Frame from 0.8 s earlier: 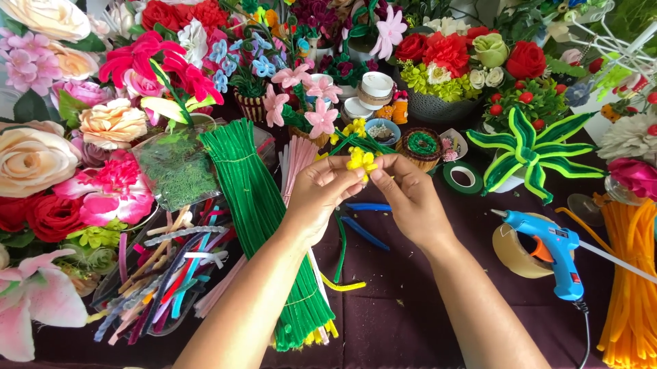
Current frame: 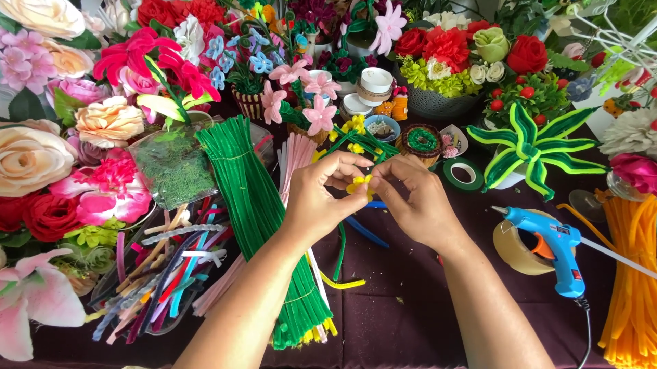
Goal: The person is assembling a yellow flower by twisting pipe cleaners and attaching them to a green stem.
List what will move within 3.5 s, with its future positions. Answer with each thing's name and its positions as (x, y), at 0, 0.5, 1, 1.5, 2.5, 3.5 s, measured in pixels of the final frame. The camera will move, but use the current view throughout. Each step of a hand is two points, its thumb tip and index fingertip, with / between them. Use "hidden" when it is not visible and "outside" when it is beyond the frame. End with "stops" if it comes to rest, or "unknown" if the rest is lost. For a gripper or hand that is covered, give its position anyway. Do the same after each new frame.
yellow pipe cleaner flower with green stem: (360, 186) (372, 170) (366, 175) (358, 162) (366, 175) (362, 166)
left hand: (370, 191)/(371, 166) (370, 178)/(370, 163) (367, 181)/(364, 169) (358, 168)/(357, 161) (370, 177)/(368, 163) (362, 175)/(360, 166)
right hand: (372, 179)/(373, 187) (385, 166)/(381, 173) (378, 167)/(375, 178) (373, 169)/(370, 171) (382, 166)/(374, 175) (382, 164)/(374, 162)

